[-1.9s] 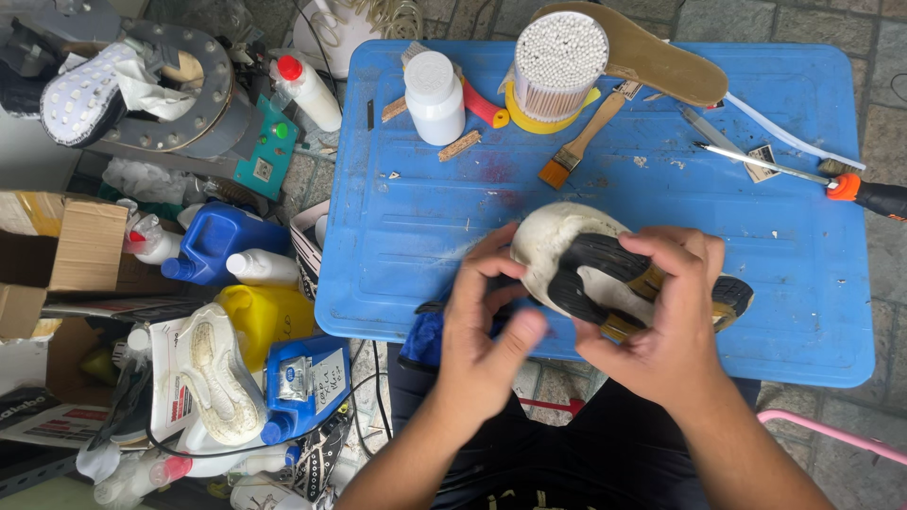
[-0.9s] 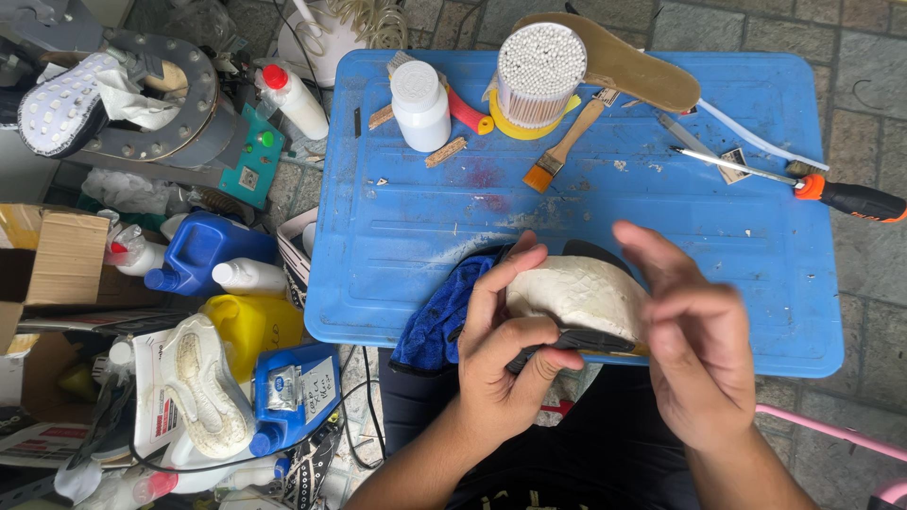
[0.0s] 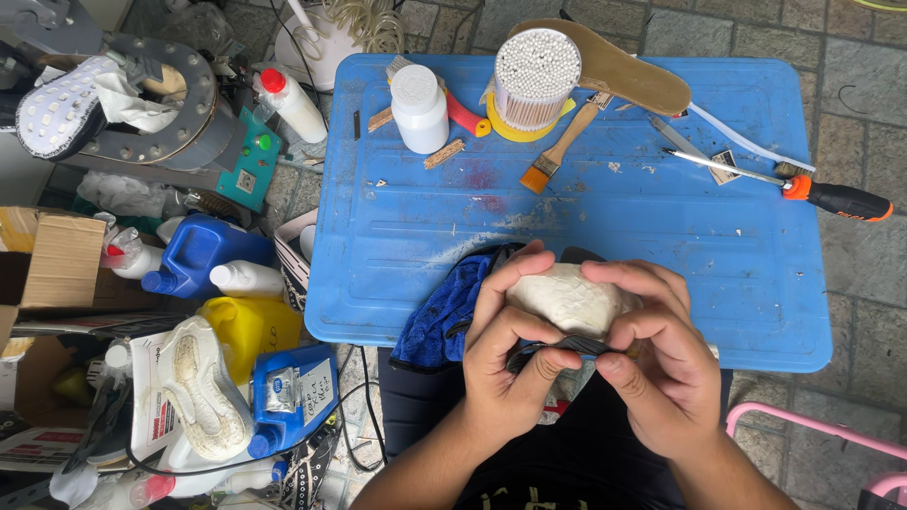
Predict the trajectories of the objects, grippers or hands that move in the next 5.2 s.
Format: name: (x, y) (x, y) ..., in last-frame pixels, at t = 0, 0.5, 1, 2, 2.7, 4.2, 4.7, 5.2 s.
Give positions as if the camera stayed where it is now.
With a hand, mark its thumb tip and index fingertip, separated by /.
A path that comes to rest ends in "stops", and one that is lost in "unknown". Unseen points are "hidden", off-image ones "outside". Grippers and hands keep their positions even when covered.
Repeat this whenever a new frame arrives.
white shoe sole with black and yellow tread: (572, 306) (573, 318) (574, 324) (569, 327) (562, 320) (541, 299) (540, 294) (554, 298)
left hand: (579, 362)/(557, 338) (584, 375)/(557, 352) (580, 372)/(546, 361) (556, 363)/(523, 358) (550, 349)/(517, 350) (512, 320)/(498, 325) (500, 311)/(487, 318) (524, 324)/(502, 325)
right hand: (595, 362)/(610, 351) (594, 368)/(612, 360) (593, 374)/(615, 370) (575, 380)/(613, 366) (567, 375)/(593, 353) (568, 340)/(575, 315) (588, 332)/(572, 295) (571, 346)/(590, 276)

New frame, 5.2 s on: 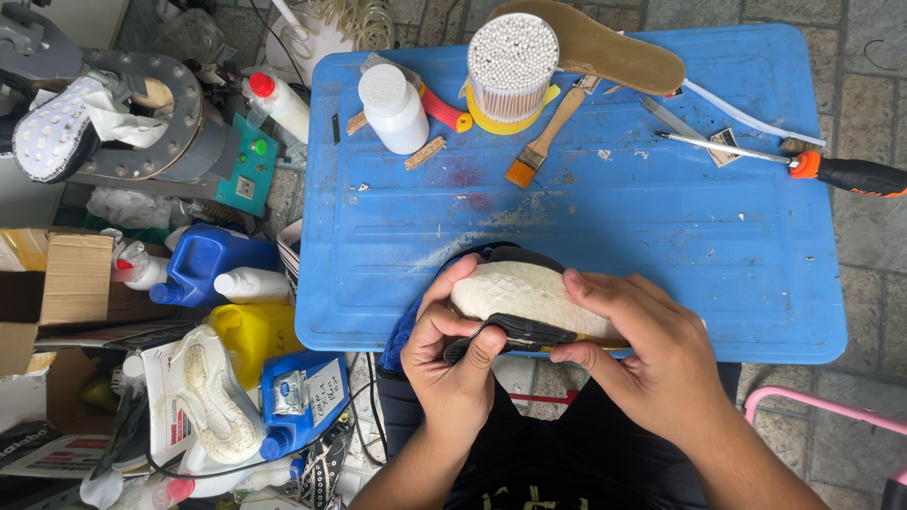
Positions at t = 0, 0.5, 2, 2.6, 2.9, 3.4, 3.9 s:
white shoe sole with black and yellow tread: (533, 305) (572, 300) (629, 382) (648, 325) (655, 308) (637, 350) (627, 369)
left hand: (500, 334)/(480, 335) (585, 348)/(540, 333) (621, 440)/(563, 420) (658, 383)/(582, 369) (649, 367)/(602, 337) (626, 406)/(593, 383) (634, 441)/(597, 419)
right hand: (554, 354)/(569, 280) (604, 388)/(636, 265) (621, 431)/(664, 384) (679, 382)/(699, 314) (671, 356)/(699, 301) (625, 413)/(663, 368) (630, 442)/(676, 413)

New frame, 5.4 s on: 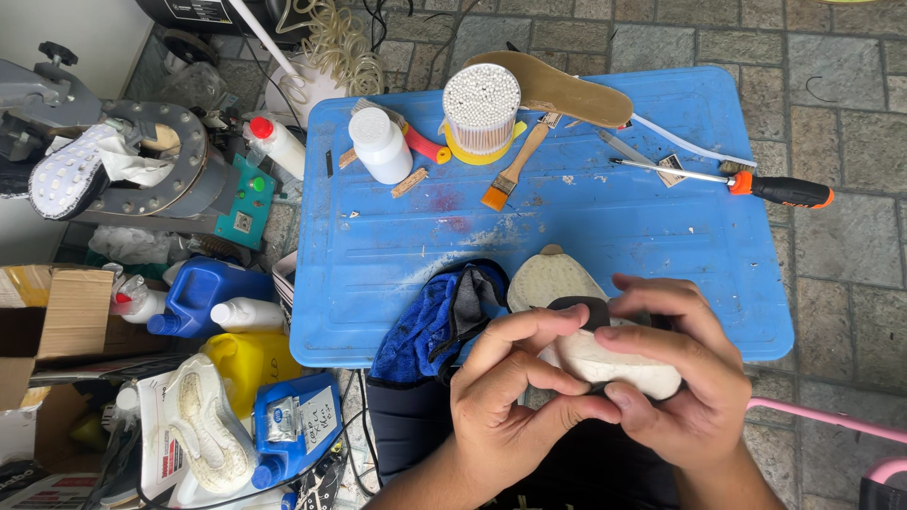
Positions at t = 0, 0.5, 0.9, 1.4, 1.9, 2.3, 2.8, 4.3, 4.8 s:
white shoe sole with black and yellow tread: (588, 330) (626, 319) (638, 325) (638, 325) (660, 314) (668, 311) (668, 311) (672, 313) (676, 302)
left hand: (611, 413)/(577, 384) (643, 387)/(616, 369) (662, 386)/(633, 371) (668, 389)/(647, 367) (709, 387)/(691, 342) (715, 397)/(698, 343) (712, 398)/(688, 358) (739, 388)/(701, 357) (761, 379)/(724, 332)
right hand: (598, 378)/(611, 333) (662, 366)/(682, 327) (671, 383)/(695, 333) (674, 381)/(707, 339) (710, 374)/(718, 319) (723, 376)/(728, 324) (724, 376)/(730, 324) (716, 381)/(742, 337) (739, 371)/(764, 331)

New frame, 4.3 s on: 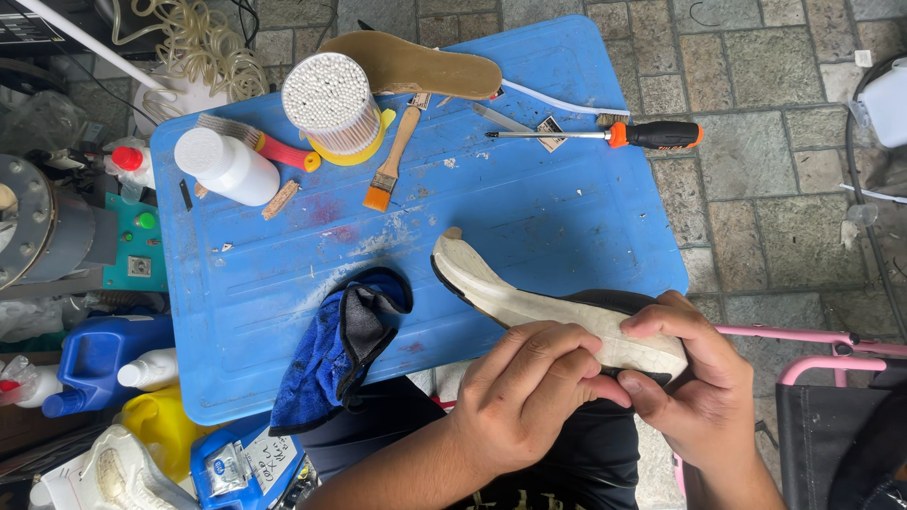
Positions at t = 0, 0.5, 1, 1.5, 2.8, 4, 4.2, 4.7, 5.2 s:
white shoe sole with black and yellow tread: (560, 315) (566, 300) (568, 302) (590, 291) (499, 305) (496, 310) (491, 307) (478, 295) (471, 297)
left hand: (627, 391)/(583, 367) (647, 377)/(603, 336) (641, 378)/(617, 339) (615, 351)/(613, 303) (555, 337)/(541, 307) (560, 347)/(534, 324) (556, 343)/(530, 316) (517, 330)/(525, 300) (504, 333)/(522, 311)
right hand: (616, 375)/(634, 325) (642, 356)/(658, 311) (631, 347)/(654, 313) (657, 328)/(680, 295) (535, 349)/(553, 288) (572, 341)/(549, 310) (565, 321)/(543, 299) (540, 327)/(532, 294) (529, 332)/(524, 303)

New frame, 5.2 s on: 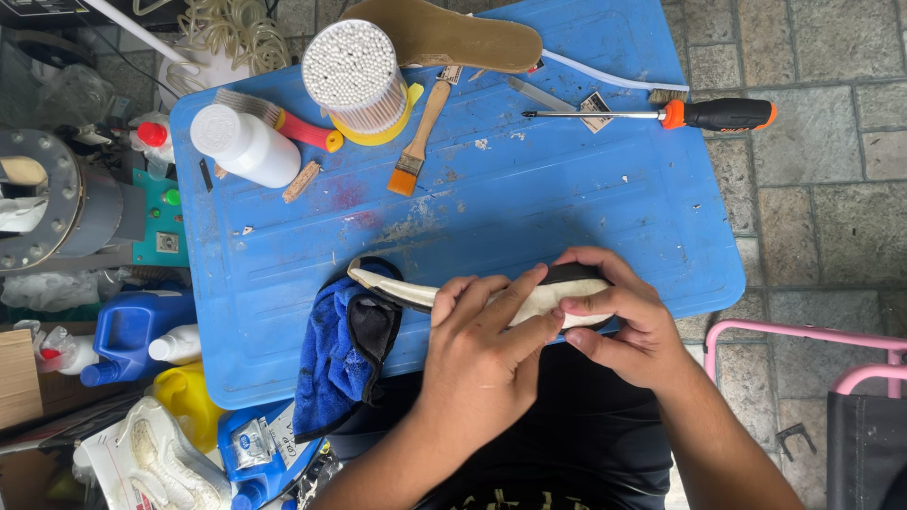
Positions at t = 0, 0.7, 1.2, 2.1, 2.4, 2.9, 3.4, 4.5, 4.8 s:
white shoe sole with black and yellow tread: (503, 299) (529, 311) (525, 314) (501, 351) (466, 357) (466, 345) (489, 321) (485, 333) (505, 310)
left hand: (539, 339)/(560, 317) (542, 338)/(525, 237) (485, 291)/(472, 207) (404, 307)/(472, 230) (413, 330)/(426, 258) (464, 343)/(437, 268) (475, 397)/(435, 329) (469, 351)/(463, 340) (458, 371)/(459, 328)
right hand: (565, 337)/(561, 307) (616, 312)/(588, 228) (613, 345)/(550, 206) (511, 289)/(509, 221) (465, 281)/(459, 214) (516, 267)/(498, 203) (576, 289)/(558, 221) (562, 287)/(535, 218) (614, 240)/(509, 183)

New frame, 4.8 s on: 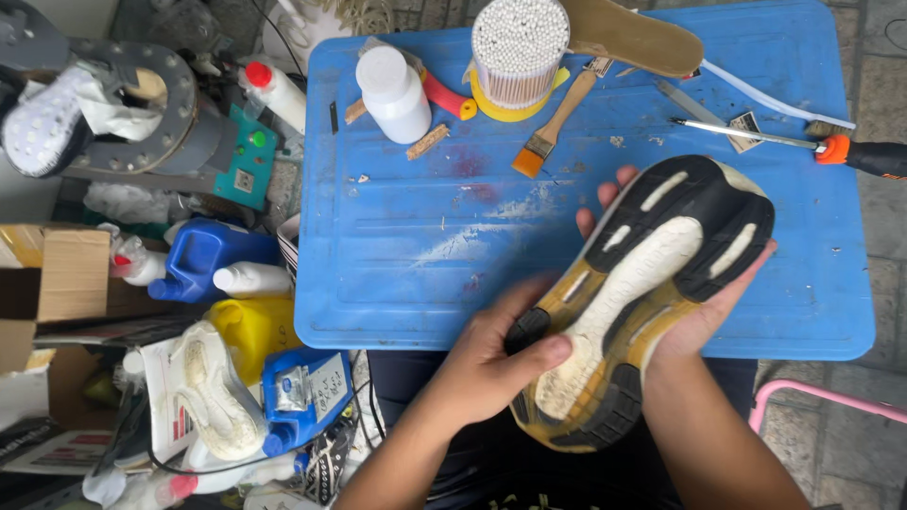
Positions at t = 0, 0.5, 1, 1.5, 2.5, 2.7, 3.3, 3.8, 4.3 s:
white shoe sole with black and yellow tread: (638, 297) (535, 293) (512, 278) (535, 285) (555, 336) (544, 326) (531, 352) (548, 348) (508, 387)
left hand: (583, 349)/(581, 307) (482, 322)/(499, 289) (528, 321)/(509, 276) (491, 294)/(452, 279) (448, 210)/(484, 233) (494, 272)/(516, 261) (506, 295)/(511, 286) (562, 377)/(546, 345) (557, 397)/(539, 349)
right hand: (777, 247)/(665, 169) (594, 347)/(605, 260) (558, 319)/(563, 256) (576, 336)/(592, 243) (610, 305)/(587, 290) (610, 308)/(580, 281) (587, 298)/(554, 290) (614, 317)/(578, 299) (604, 329)/(574, 329)

